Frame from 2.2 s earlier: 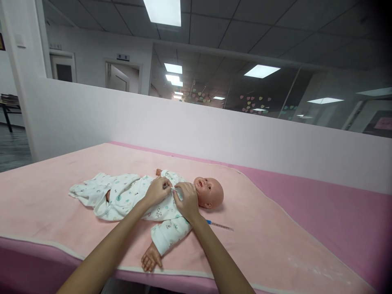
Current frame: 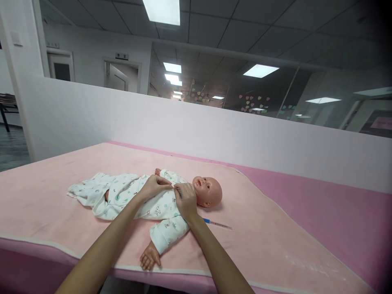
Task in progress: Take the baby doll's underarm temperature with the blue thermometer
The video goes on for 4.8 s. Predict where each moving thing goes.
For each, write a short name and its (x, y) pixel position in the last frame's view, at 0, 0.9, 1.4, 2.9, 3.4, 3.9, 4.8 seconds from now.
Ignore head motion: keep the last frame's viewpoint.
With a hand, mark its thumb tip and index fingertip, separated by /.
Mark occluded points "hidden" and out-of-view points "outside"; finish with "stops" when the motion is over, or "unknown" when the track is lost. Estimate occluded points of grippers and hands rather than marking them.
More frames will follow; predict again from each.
left hand: (173, 187)/(173, 186) (156, 191)/(165, 187) (155, 195)/(158, 191) (156, 191)/(158, 191) (156, 191)/(157, 194) (156, 193)/(157, 193) (155, 196)/(158, 192)

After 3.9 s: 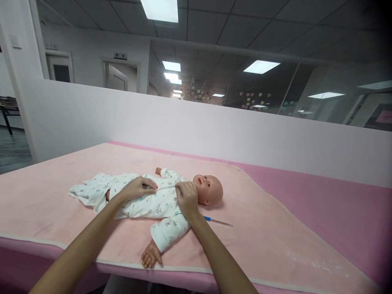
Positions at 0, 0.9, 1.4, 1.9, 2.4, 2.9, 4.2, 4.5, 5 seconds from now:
left hand: (156, 192)/(157, 192) (155, 195)/(159, 191) (156, 193)/(158, 191) (157, 188)/(159, 187) (156, 186)/(158, 188) (156, 185)/(156, 190) (155, 190)/(156, 191) (150, 191)/(155, 188) (181, 184)/(185, 176)
right hand: (179, 187)/(175, 188) (179, 186)/(175, 188) (179, 187)/(175, 188) (179, 187)/(176, 188) (179, 187)/(175, 188) (178, 187)/(175, 188) (178, 188)/(174, 189) (179, 191)/(174, 192) (175, 199)/(172, 199)

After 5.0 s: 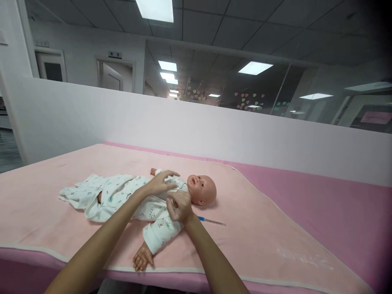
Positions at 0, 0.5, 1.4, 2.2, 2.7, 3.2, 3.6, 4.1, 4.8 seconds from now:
blue thermometer: (212, 221) (208, 220) (178, 182) hidden hidden hidden hidden hidden hidden
left hand: (174, 184)/(179, 176) (169, 173)/(171, 179) (165, 172)/(169, 176) (165, 174)/(173, 167) (165, 176)/(168, 173) (171, 184)/(169, 174) stops
right hand: (167, 200)/(165, 200) (218, 213)/(215, 212) (184, 185)/(181, 188) (180, 186)/(175, 185) (179, 185)/(174, 187) (181, 178)/(177, 177) (204, 171)/(200, 178) (203, 173)/(200, 175) (200, 174)/(196, 174)

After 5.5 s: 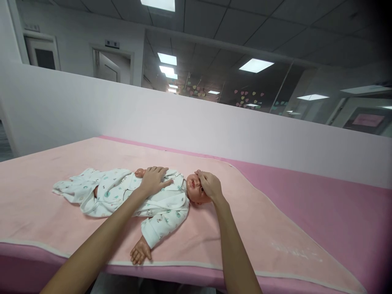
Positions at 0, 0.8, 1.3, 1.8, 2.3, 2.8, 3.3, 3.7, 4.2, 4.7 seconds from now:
blue thermometer: hidden hidden hidden hidden hidden (208, 202) (210, 210) (211, 216) (213, 222) (213, 222)
left hand: (172, 180)/(169, 169) (172, 180)/(169, 169) (172, 178)/(171, 171) (166, 166)/(165, 176) (170, 171)/(168, 179) (173, 180)/(174, 181) (182, 187)/(184, 183) (174, 182)/(178, 182) (177, 181)/(181, 182) (176, 184)/(182, 183)
right hand: (200, 171)/(194, 176) (200, 170)/(197, 181) (201, 169)/(199, 170) (180, 181)/(176, 180) (179, 181)/(177, 183) (222, 208)/(222, 206) (198, 206)/(190, 201) (179, 184)/(177, 186) stops

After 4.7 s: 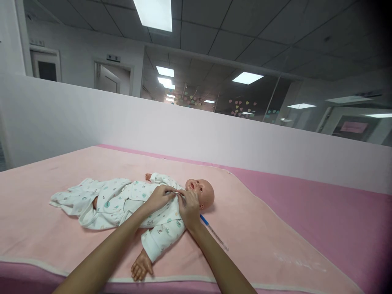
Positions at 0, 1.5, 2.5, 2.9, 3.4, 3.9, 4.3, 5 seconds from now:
left hand: (175, 194)/(182, 192) (162, 207)/(169, 196) (158, 197)/(170, 198) (159, 196)/(165, 197) stops
right hand: (181, 195)/(177, 193) (170, 201)/(168, 200) (169, 197)/(169, 199) stops

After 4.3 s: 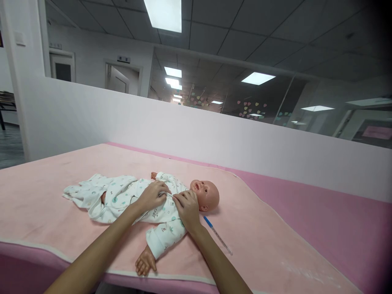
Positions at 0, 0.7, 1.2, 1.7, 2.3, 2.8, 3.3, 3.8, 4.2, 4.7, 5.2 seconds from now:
left hand: (164, 194)/(172, 196) (165, 195)/(171, 194) (165, 194)/(169, 196) (163, 192)/(171, 195) (163, 193)/(169, 195) (164, 193)/(171, 195) (164, 194)/(174, 193) (171, 195)/(172, 197) (166, 202)/(173, 194) (152, 198)/(158, 195) (152, 198)/(156, 195)

